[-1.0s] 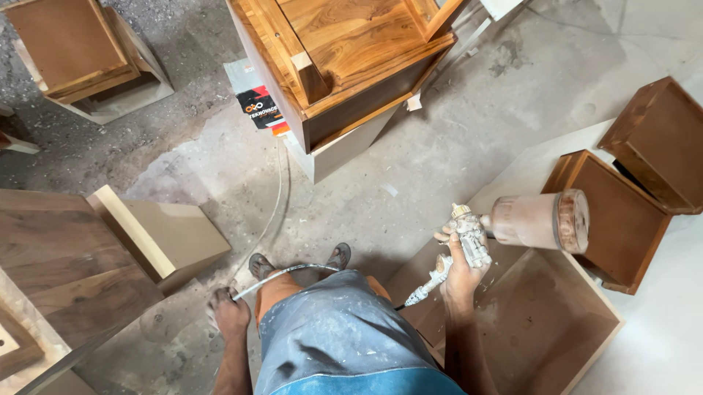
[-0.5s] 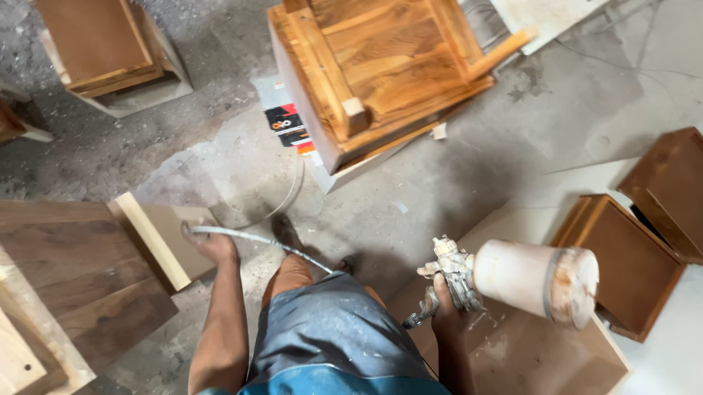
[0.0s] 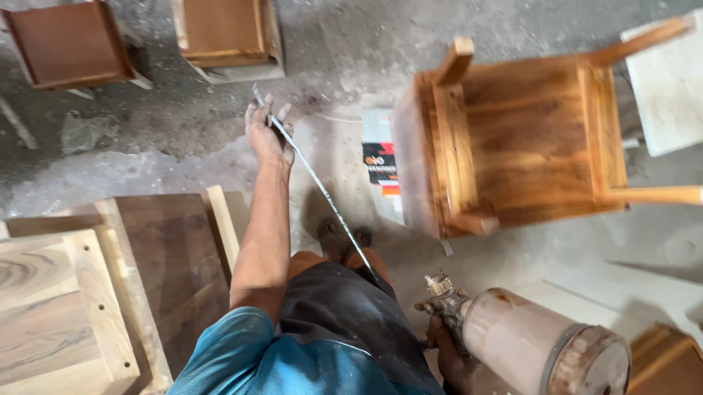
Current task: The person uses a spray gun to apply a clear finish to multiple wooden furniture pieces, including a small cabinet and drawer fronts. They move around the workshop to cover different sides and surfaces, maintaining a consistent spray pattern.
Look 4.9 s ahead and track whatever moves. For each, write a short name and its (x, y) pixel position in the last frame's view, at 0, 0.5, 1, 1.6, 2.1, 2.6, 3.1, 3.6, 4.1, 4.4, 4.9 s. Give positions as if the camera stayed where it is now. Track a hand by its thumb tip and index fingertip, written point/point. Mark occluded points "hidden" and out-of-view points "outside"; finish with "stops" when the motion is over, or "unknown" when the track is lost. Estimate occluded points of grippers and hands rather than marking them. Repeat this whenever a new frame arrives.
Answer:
spray gun with paint cup: (500, 329) (412, 222) (413, 71) outside outside outside outside outside outside outside outside
thin air hose: (302, 162) (251, 90) outside outside outside outside outside outside outside outside outside
left hand: (262, 98)/(249, 88) (198, 9)/(204, 0) outside outside outside outside outside outside outside outside outside
right hand: (433, 313)/(432, 302) (385, 207)/(383, 203) (360, 72)/(365, 73) outside outside outside outside outside outside outside outside

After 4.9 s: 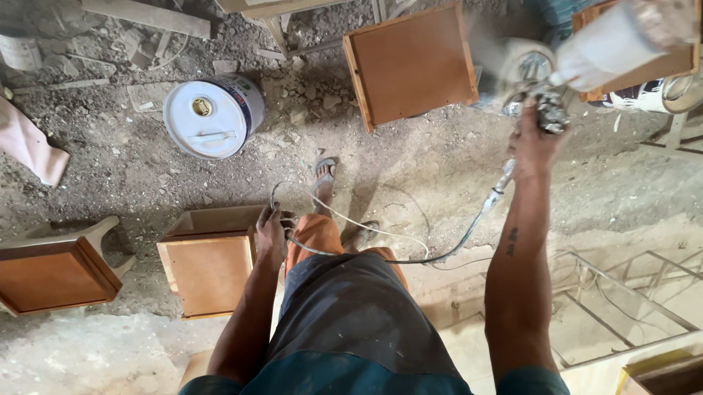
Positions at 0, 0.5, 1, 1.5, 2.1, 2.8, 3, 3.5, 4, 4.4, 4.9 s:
spray gun with paint cup: (573, 77) (477, 146) (433, 95) (407, 148) (283, 151) (510, 195) (605, 179) (696, 113) (653, 183) (613, 170) (544, 201)
thin air hose: (313, 250) (308, 252) (309, 261) (300, 263) (302, 266) (343, 253) (368, 248) (434, 248) (438, 248) (423, 262) (398, 265)
left hand: (278, 194)/(285, 199) (275, 202)/(282, 199) (264, 221)/(267, 211) (262, 225)/(264, 215) (256, 233)/(259, 225) (312, 203)/(319, 204) (344, 201)/(348, 201) (406, 214)/(404, 209) (421, 206)/(419, 205) (398, 237)/(396, 233) (378, 234)/(377, 231)
right hand: (526, 89)/(536, 99) (448, 179)/(450, 171) (409, 140)/(416, 123) (397, 195)/(402, 175) (309, 178)/(294, 142) (484, 226)/(492, 207) (560, 203)/(563, 193) (655, 134)/(650, 135) (632, 204)/(628, 190) (595, 194)/(592, 187) (530, 224)/(526, 220)

